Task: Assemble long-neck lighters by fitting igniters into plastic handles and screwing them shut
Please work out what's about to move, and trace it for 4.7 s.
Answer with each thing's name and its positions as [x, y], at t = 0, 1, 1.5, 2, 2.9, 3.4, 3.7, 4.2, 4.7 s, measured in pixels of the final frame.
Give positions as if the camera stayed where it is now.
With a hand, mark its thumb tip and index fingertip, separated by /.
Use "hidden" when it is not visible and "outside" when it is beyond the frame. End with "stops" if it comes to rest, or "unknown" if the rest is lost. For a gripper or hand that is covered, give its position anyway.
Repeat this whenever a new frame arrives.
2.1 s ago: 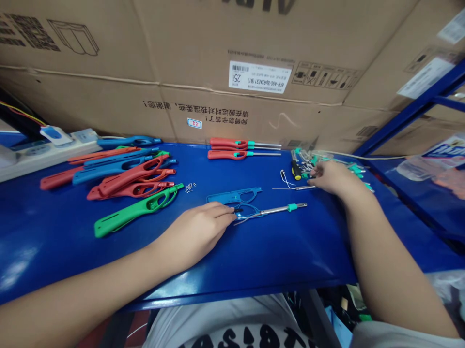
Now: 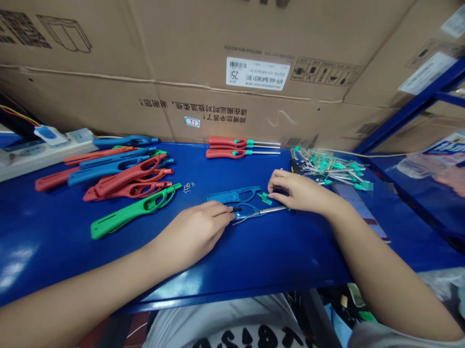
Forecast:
blue lighter body with metal neck: [243, 213] [242, 213] [240, 216] [237, 220] [234, 223] [235, 221] [236, 220] [244, 218] [243, 218]
small green trigger: [264, 198] [264, 201] [243, 212] [238, 217] [235, 219] [235, 217] [237, 217] [241, 218] [240, 214]
left hand: [228, 223]/[236, 221] [229, 222]/[236, 212] [229, 224]/[236, 215] [226, 227]/[235, 217] [228, 228]/[232, 223] [224, 231]/[227, 226] [225, 229]/[233, 220] [224, 226]/[239, 217] [228, 227]/[230, 221]
right hand: [271, 193]/[271, 195] [271, 204]/[274, 205] [253, 215]/[252, 217] [249, 218]/[250, 222] [253, 224]/[250, 228] [249, 222]/[248, 225] [246, 221]/[249, 224] [314, 156]/[315, 153] [314, 163]/[322, 163]

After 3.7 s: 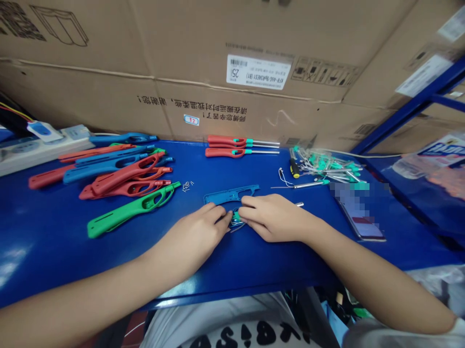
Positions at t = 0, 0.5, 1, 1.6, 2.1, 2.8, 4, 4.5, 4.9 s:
small silver igniter part: hidden hidden hidden [314, 148] [233, 212] [238, 206] [231, 207] [231, 206] [226, 199]
left hand: [224, 228]/[232, 219] [223, 225]/[238, 216] [227, 225]/[229, 220] [228, 227]/[237, 220] [236, 217]/[236, 223] [234, 207]/[237, 221] [235, 214]/[232, 211] [236, 213]/[233, 211] [231, 202]/[233, 197]
right hand: [245, 220]/[248, 223] [313, 156]/[314, 153] [313, 163]/[321, 162] [311, 153]/[314, 149] [241, 215]/[236, 209] [246, 209]/[244, 207] [241, 211]/[242, 211] [238, 208]/[243, 212] [244, 207]/[243, 205]

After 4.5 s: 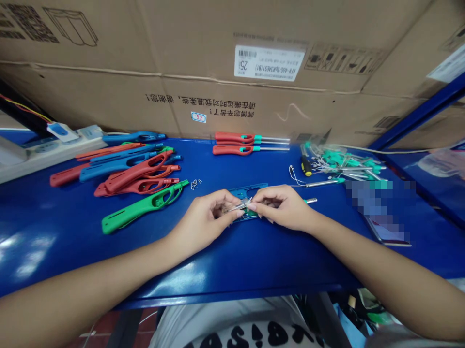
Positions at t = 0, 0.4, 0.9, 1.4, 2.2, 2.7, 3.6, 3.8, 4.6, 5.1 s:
small silver igniter part: [240, 205] [235, 197] [234, 198] [234, 200] [235, 200] [236, 203] [237, 203] [237, 203] [237, 202] [229, 212]
left hand: [245, 213]/[242, 210] [239, 201]/[241, 196] [240, 203]/[243, 198] [243, 204]/[243, 198] [243, 205]/[244, 200] [242, 207]/[246, 203] [244, 208]/[249, 203] [244, 208]/[248, 202] [244, 207]/[249, 202] [231, 215]/[233, 214]
right hand: [247, 208]/[252, 212] [253, 206]/[252, 204] [252, 210]/[248, 206] [252, 201]/[250, 202] [253, 199]/[253, 202] [252, 199]/[255, 203] [251, 199]/[254, 205] [251, 199]/[255, 204] [251, 198]/[255, 202] [256, 186]/[255, 194]

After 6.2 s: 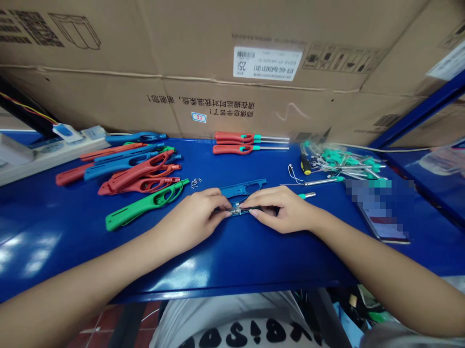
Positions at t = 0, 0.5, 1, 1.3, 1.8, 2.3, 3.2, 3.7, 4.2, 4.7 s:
blue lighter handle cover half: [238, 189] [238, 189] [238, 189] [238, 189] [238, 189] [238, 189] [238, 189] [238, 189] [248, 185] [244, 195]
left hand: [227, 211]/[233, 213] [228, 213]/[235, 213] [227, 213]/[234, 216] [227, 213]/[235, 214] [235, 216]/[241, 211] [238, 223]/[253, 212] [238, 222]/[253, 211] [239, 223]/[250, 210] [236, 213]/[244, 201] [232, 203]/[240, 191]
right hand: [253, 213]/[240, 209] [252, 214]/[239, 211] [253, 216]/[237, 213] [253, 218]/[238, 219] [264, 210]/[261, 207] [262, 209]/[261, 210] [263, 206]/[262, 209] [263, 207]/[261, 210] [264, 192]/[264, 192] [261, 187]/[257, 185]

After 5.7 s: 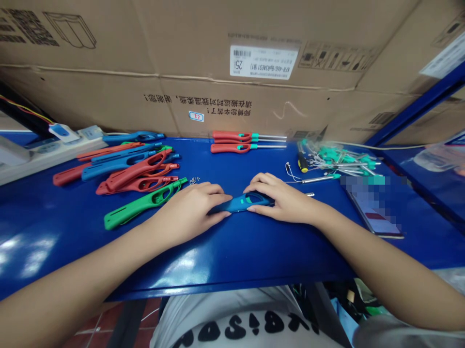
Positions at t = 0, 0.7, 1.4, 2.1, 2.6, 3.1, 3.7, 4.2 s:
blue lighter handle cover half: [239, 202] [239, 202] [238, 202] [239, 200] [239, 192] [237, 198] [239, 195] [234, 190]
blue lighter body with metal neck: [241, 208] [241, 208] [240, 207] [241, 203] [241, 196] [239, 200] [241, 197] [237, 192]
left hand: [228, 213]/[234, 203] [228, 214]/[233, 203] [228, 214]/[232, 202] [232, 210]/[232, 204] [234, 205]/[233, 195] [237, 208]/[235, 197] [233, 206]/[231, 198] [228, 199]/[228, 186]
right hand: [250, 210]/[243, 197] [250, 211]/[243, 197] [250, 211]/[244, 196] [251, 206]/[250, 202] [258, 192]/[258, 189] [257, 201]/[245, 195] [264, 197]/[259, 183] [276, 181]/[267, 177]

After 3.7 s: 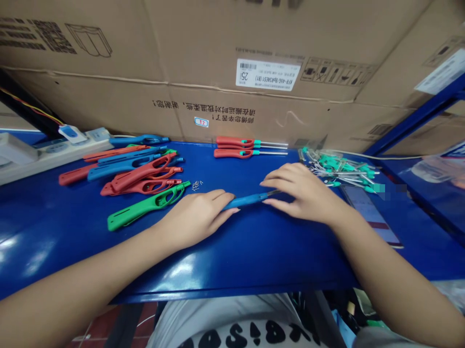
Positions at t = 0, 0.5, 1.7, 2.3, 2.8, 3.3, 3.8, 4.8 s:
blue lighter handle cover half: [241, 200] [237, 195] [237, 201] [234, 200] [234, 204] [239, 205] [244, 208] [242, 212]
blue lighter body with metal neck: [243, 202] [240, 196] [239, 203] [237, 201] [237, 205] [242, 207] [246, 211] [245, 215]
green nozzle collar: hidden [280, 186] [262, 200] [260, 197] [260, 202] [263, 203] [274, 203] hidden
black and yellow screwdriver: [303, 169] [303, 169] [303, 169] [303, 169] [303, 169] [303, 169] [286, 173] [249, 182]
left hand: [235, 211]/[233, 202] [231, 204]/[231, 191] [234, 209]/[234, 205] [232, 207]/[231, 203] [235, 210]/[221, 219] [237, 214]/[237, 205] [233, 216]/[235, 202] [228, 220]/[233, 208]
right hand: [266, 202]/[261, 189] [278, 187]/[269, 183] [262, 200]/[262, 202] [262, 201]/[259, 196] [262, 202]/[261, 202] [262, 206]/[266, 207] [286, 173]/[287, 173] [259, 183]/[251, 181]

